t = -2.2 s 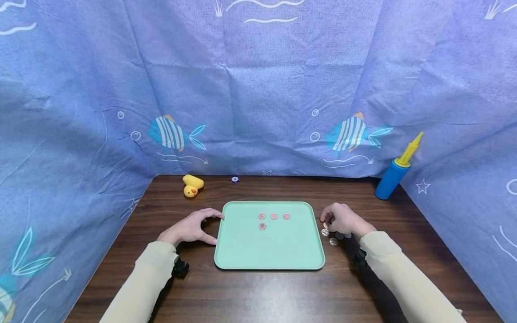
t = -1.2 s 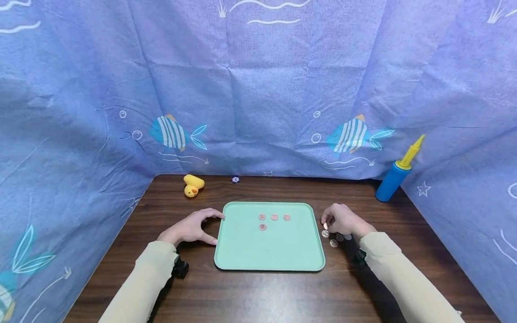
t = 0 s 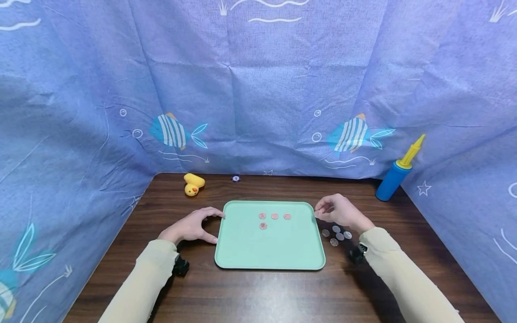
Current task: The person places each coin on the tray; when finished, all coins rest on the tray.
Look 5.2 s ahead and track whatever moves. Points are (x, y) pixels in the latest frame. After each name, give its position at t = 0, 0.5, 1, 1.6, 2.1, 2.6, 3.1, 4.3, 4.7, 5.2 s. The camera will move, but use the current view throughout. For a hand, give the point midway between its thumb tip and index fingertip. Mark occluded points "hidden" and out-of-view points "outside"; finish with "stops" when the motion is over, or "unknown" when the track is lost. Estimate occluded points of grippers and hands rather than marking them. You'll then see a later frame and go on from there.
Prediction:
copper coin: (317, 214) (295, 218) (281, 223) (277, 226) stops
right hand: (318, 216) (296, 220) (282, 227) (276, 228) (275, 228) (276, 228) (290, 223) (324, 233) stops

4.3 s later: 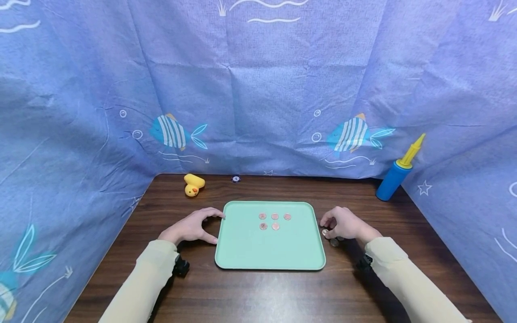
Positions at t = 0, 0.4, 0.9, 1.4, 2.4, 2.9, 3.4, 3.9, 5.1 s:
silver coin: (326, 232) (324, 231) (324, 231) (324, 231) (325, 227) (322, 219) (309, 217) (293, 221) (289, 226)
right hand: (325, 233) (326, 233) (326, 233) (327, 232) (325, 229) (322, 219) (309, 217) (295, 223) (288, 228)

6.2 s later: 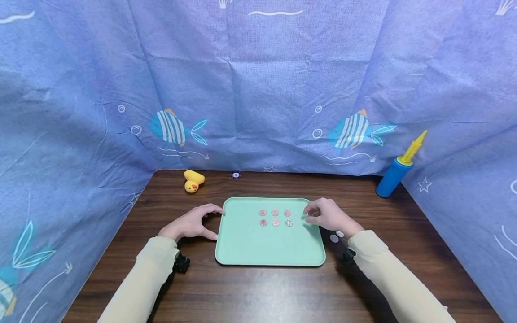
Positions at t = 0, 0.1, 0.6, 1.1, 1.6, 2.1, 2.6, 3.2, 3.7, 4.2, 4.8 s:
silver coin: hidden hidden hidden (336, 226) (335, 226) (334, 226) (333, 226) (335, 226) (333, 222) (320, 217) (293, 221)
right hand: (306, 218) (309, 218) (326, 223) (337, 227) (336, 227) (336, 226) (336, 228) (336, 226) (333, 223) (319, 217) (292, 221)

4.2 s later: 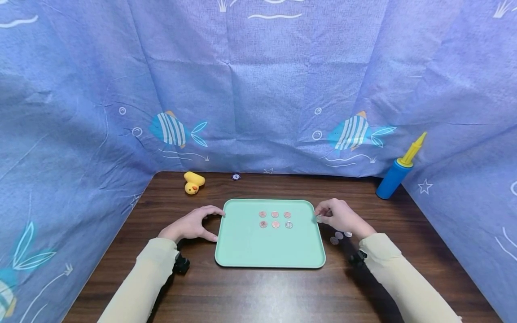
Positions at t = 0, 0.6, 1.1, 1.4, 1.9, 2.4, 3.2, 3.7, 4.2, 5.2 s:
silver coin: (320, 219) (293, 223) (276, 230) (271, 233) (267, 236) stops
right hand: (319, 219) (292, 223) (277, 230) (271, 235) (268, 237) (264, 237) (281, 230) (313, 224) (336, 230) (348, 234)

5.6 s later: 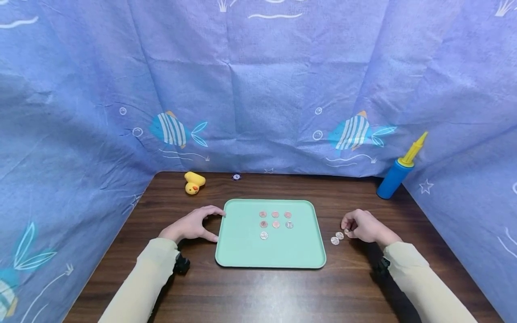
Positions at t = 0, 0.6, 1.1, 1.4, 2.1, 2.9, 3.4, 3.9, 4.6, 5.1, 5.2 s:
silver coin: (347, 232) (349, 233) (347, 228) (334, 224) (304, 226) (282, 234) (278, 236) stops
right hand: (349, 234) (348, 234) (347, 229) (335, 226) (304, 227) (283, 236) (278, 238) (276, 238) (276, 238) (284, 233) (289, 231)

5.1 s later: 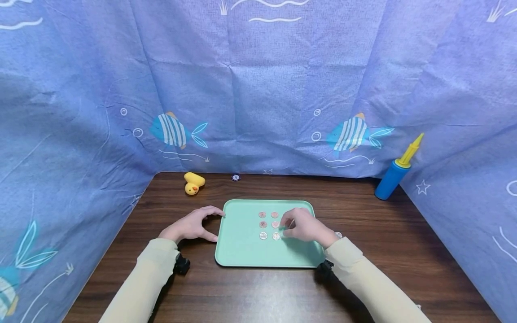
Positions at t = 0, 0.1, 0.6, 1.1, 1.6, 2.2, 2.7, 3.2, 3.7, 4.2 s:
silver coin: (338, 234) (338, 234) (338, 235) (337, 235) (337, 235) (339, 235) (336, 230) (317, 225) (300, 231) (293, 233)
right hand: (284, 232) (288, 230) (318, 227) (338, 238) (338, 239) (339, 238) (336, 231) (318, 226) (301, 232) (292, 235)

